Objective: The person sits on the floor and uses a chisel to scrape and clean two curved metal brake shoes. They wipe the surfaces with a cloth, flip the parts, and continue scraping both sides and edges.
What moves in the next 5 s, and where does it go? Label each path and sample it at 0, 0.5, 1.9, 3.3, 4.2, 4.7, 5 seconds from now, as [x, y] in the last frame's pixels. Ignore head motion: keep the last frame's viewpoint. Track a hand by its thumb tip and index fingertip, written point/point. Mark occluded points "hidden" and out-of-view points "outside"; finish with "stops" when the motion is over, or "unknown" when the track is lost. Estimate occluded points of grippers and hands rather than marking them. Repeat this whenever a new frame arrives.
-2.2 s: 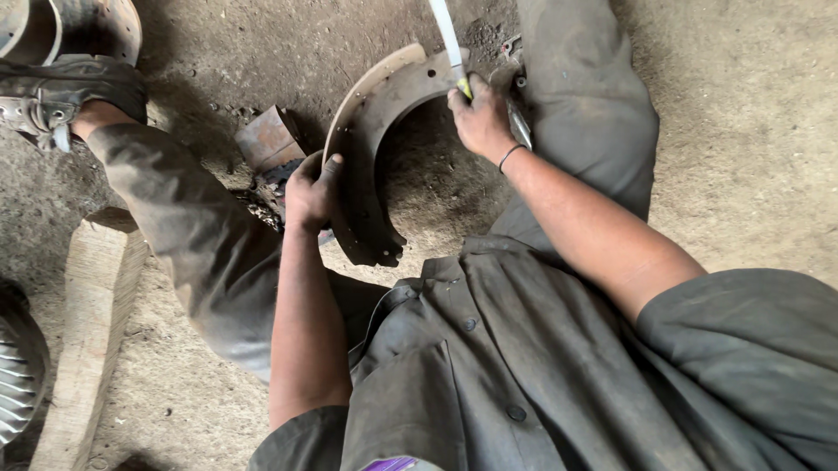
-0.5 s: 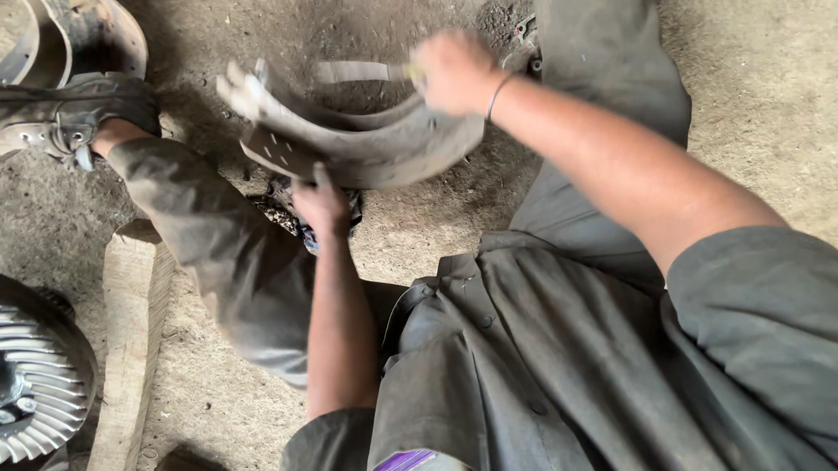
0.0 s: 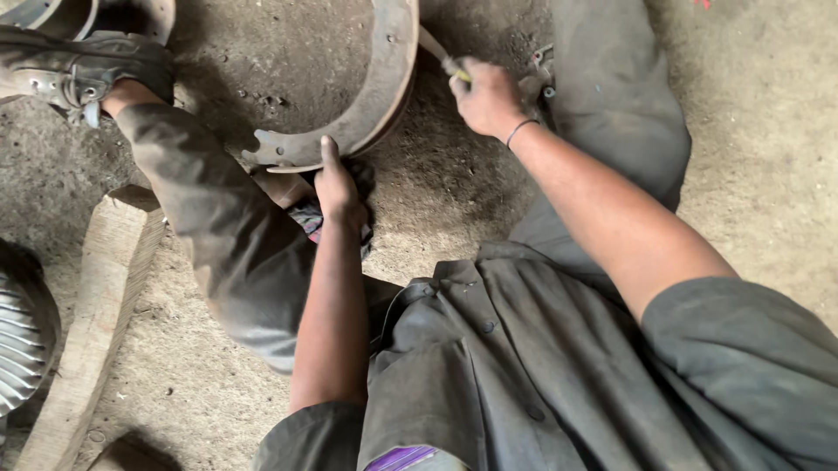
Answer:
curved metal brake shoe: [373, 107] [371, 118] [365, 125] [356, 121] stops
flat metal scraper with yellow-green grip: [441, 56] [411, 16] [483, 21] [465, 95] [452, 82] [432, 111] [430, 119]
left hand: [321, 140]/[347, 164] [271, 156]/[257, 149] [265, 179]/[276, 175] [262, 185]/[284, 181] [276, 193]/[287, 195] stops
right hand: [453, 72]/[454, 68] [414, 36]/[420, 32] [476, 56]/[480, 60] [467, 134]/[468, 138] [461, 116]/[470, 119] [448, 134]/[454, 136] [451, 136]/[461, 138]

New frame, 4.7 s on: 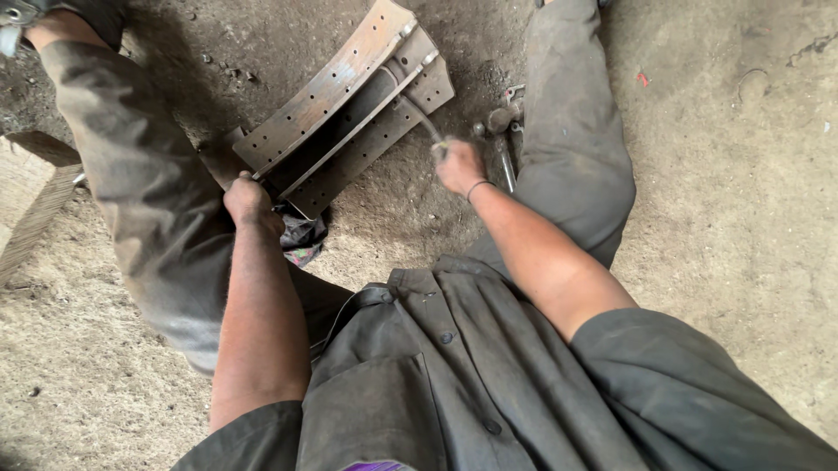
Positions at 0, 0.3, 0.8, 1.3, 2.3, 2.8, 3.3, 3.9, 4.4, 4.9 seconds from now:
flat metal scraper with yellow-green grip: [426, 124] [421, 131] [462, 105] [438, 131] [459, 120] [450, 129] [455, 127] [453, 112] [428, 138] [446, 127]
right hand: [437, 150]/[440, 152] [438, 152]/[446, 156] [462, 137]/[473, 137] [449, 155]/[457, 160] [461, 159]/[461, 161] [452, 164]/[459, 167] [460, 149]/[467, 154] [456, 142]/[464, 145] [439, 168]/[439, 167] [447, 164]/[449, 169]

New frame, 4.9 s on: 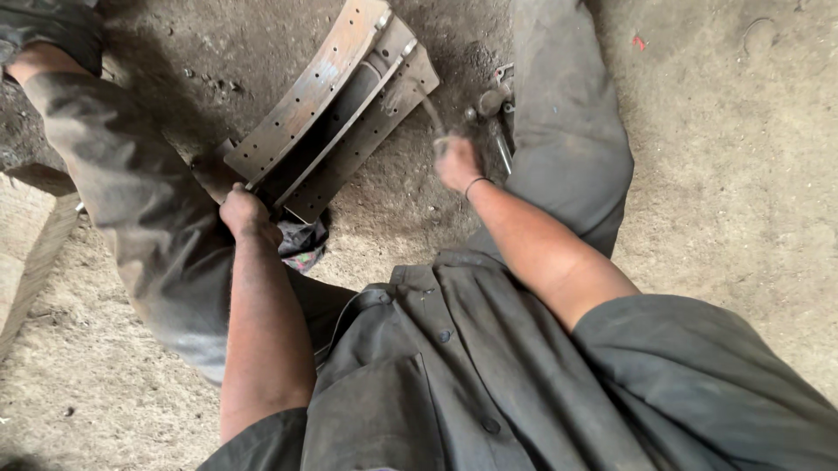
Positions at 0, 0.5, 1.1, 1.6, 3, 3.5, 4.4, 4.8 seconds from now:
curved metal brake shoe: [335, 115] [334, 116] [332, 120] [324, 101] [345, 105] stops
flat metal scraper with yellow-green grip: [432, 115] [418, 138] [424, 133] [425, 69] [424, 89] [416, 103] [402, 142] [402, 154]
left hand: [238, 185]/[250, 184] [237, 183]/[247, 182] [237, 187]/[247, 184] [291, 215]/[302, 213] [286, 197]/[289, 197] stops
right hand: [437, 153]/[440, 157] [433, 160]/[437, 162] [434, 159]/[444, 163] [439, 98]/[449, 104] [444, 94]/[448, 100] [438, 102]/[445, 108] [426, 153]/[431, 155] [421, 170]/[426, 170]

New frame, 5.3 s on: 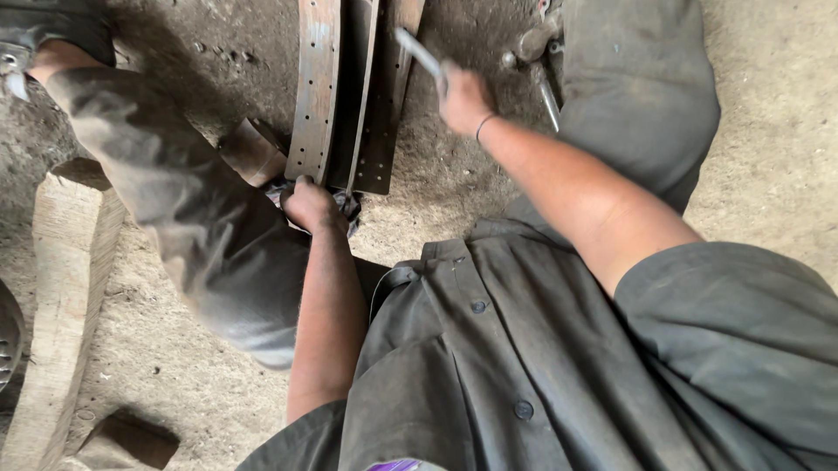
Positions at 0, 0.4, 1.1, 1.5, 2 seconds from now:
flat metal scraper with yellow-green grip: [422, 55] [421, 88] [415, 64] [445, 23] [462, 34]
right hand: [443, 76]/[445, 84] [439, 92]/[442, 104] [446, 71]/[436, 88] [457, 46]/[460, 52] [470, 46]/[471, 43]

